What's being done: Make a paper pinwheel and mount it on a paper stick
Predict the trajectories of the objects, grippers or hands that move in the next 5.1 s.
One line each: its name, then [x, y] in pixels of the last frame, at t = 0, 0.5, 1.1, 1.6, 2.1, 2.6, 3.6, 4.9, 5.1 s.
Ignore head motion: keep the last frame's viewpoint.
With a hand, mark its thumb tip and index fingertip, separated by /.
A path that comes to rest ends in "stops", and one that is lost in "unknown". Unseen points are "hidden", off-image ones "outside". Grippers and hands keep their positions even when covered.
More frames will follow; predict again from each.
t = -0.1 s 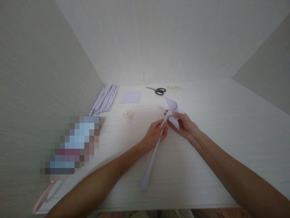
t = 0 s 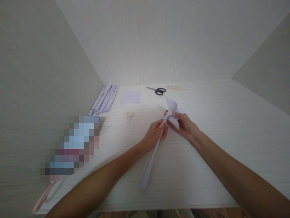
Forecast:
lavender paper pinwheel head: [173, 113] [172, 112] [145, 99] [144, 95] [155, 97] [158, 99] [159, 98] [157, 98] [151, 97]
rolled paper stick: [154, 153] [158, 151] [157, 132] [157, 128] [160, 133] [161, 135] [159, 134] [162, 135] [164, 132]
left hand: [168, 121]/[167, 130] [169, 121]/[166, 133] [149, 107]/[155, 109] [152, 108]/[155, 107] [160, 115]/[161, 116] [162, 116]/[163, 118] [162, 116]/[163, 117] [163, 116]/[163, 118] [161, 114]/[160, 118]
right hand: [171, 114]/[171, 112] [171, 113]/[171, 112] [167, 113]/[167, 117] [156, 133]/[164, 134] [167, 117]/[174, 124] [172, 120]/[167, 110] [175, 121]/[171, 110] [172, 120]/[170, 112] [163, 122]/[167, 121]

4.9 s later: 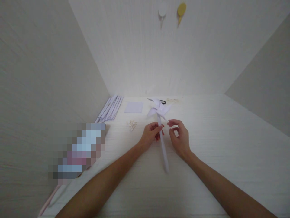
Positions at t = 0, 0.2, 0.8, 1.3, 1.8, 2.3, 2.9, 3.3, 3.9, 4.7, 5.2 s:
lavender paper pinwheel head: [158, 110] [153, 109] [142, 109] [149, 107] [208, 93] [224, 97] [226, 97] [228, 98] stops
rolled paper stick: [162, 143] [164, 140] [157, 128] [163, 123] [224, 109] [241, 111] [243, 111] [246, 112] [250, 112] stops
left hand: [163, 126]/[164, 127] [161, 124]/[161, 127] [156, 120]/[154, 125] [154, 120]/[157, 124] [159, 125]/[159, 126] [160, 127]/[159, 126] [160, 127]/[159, 126] [160, 127]/[159, 127] [160, 128]/[160, 127] [161, 128]/[157, 134] [158, 121]/[155, 127]
right hand: [171, 130]/[170, 123] [164, 131]/[167, 131] [160, 135]/[165, 136] [167, 131]/[169, 130] [225, 113]/[226, 112] [238, 112]/[239, 112] [238, 113]/[240, 114] [242, 113]/[245, 114] [224, 112]/[226, 112] [159, 121]/[161, 125] [160, 121]/[161, 125]

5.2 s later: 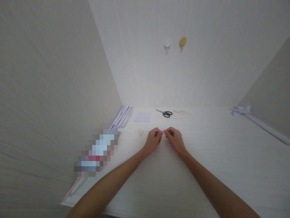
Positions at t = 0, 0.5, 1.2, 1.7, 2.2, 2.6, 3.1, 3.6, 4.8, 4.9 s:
lavender paper square: [143, 117] [143, 117] [143, 117] [143, 117] [143, 117] [143, 117] [145, 115] [147, 115] [150, 109] [157, 111]
left hand: [162, 130]/[160, 135] [147, 114]/[144, 116] [151, 120]/[145, 117] [150, 119]/[146, 116] [149, 119]/[146, 116] [149, 119]/[146, 117] [149, 119]/[146, 116] [149, 119]/[147, 113] [148, 106]/[147, 108] [152, 109]/[153, 111]
right hand: [165, 130]/[166, 135] [165, 131]/[166, 134] [165, 131]/[166, 134] [164, 131]/[165, 135] [164, 131]/[165, 135] [164, 131]/[165, 135] [164, 131]/[164, 135] [164, 131]/[164, 135] [165, 130]/[166, 133] [169, 126]/[169, 126]

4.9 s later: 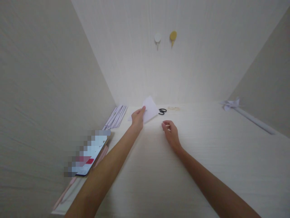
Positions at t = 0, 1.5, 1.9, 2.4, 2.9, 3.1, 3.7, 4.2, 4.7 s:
lavender paper square: [150, 110] [152, 131] [157, 136] [157, 135] [158, 135] [159, 139] [157, 144] [163, 129] [162, 135]
left hand: [145, 107]/[146, 110] [144, 126]/[145, 130] [149, 128]/[150, 133] [138, 123]/[146, 127] [148, 127]/[149, 131] [151, 128]/[152, 133] [156, 132]/[157, 133] [157, 131]/[158, 129] [157, 131]/[157, 127]
right hand: [163, 124]/[163, 124] [163, 125]/[165, 134] [167, 136]/[167, 135] [167, 135]/[168, 135] [169, 135]/[166, 133] [166, 141]/[164, 135] [168, 145]/[169, 144] [171, 130]/[176, 136] [160, 145]/[167, 149]

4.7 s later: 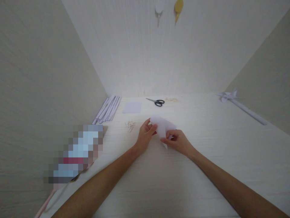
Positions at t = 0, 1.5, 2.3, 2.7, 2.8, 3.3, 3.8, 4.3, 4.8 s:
lavender paper square: [163, 128] [156, 136] [157, 138] [158, 139] [161, 141] [171, 159] [173, 160] [173, 160] [172, 158]
left hand: [158, 124]/[157, 119] [165, 134]/[160, 126] [157, 123]/[159, 127] [161, 124]/[162, 128] [164, 126]/[166, 132] [180, 142]/[183, 158] [180, 144]/[184, 159] [180, 145]/[183, 159] [178, 143]/[175, 150]
right hand: [161, 139]/[168, 143] [165, 135]/[166, 133] [161, 137]/[167, 141] [166, 137]/[171, 140] [170, 132]/[171, 136] [174, 135]/[172, 136] [175, 136]/[175, 138] [175, 136]/[177, 141] [174, 132]/[177, 139]

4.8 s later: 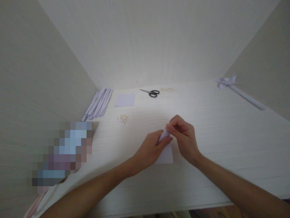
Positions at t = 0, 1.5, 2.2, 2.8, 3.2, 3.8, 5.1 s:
lavender paper square: [165, 151] [142, 122] [143, 125] [143, 128] [142, 128] [141, 130] [142, 132]
left hand: [172, 135]/[169, 143] [139, 101]/[143, 103] [143, 104]/[148, 105] [144, 106]/[150, 107] [142, 105]/[149, 108] [139, 102]/[142, 110] [136, 106]/[139, 110]
right hand: [167, 125]/[170, 132] [159, 135]/[165, 140] [158, 138]/[164, 142] [157, 140]/[164, 144] [157, 140]/[164, 145] [156, 145]/[168, 145] [157, 149]/[167, 146]

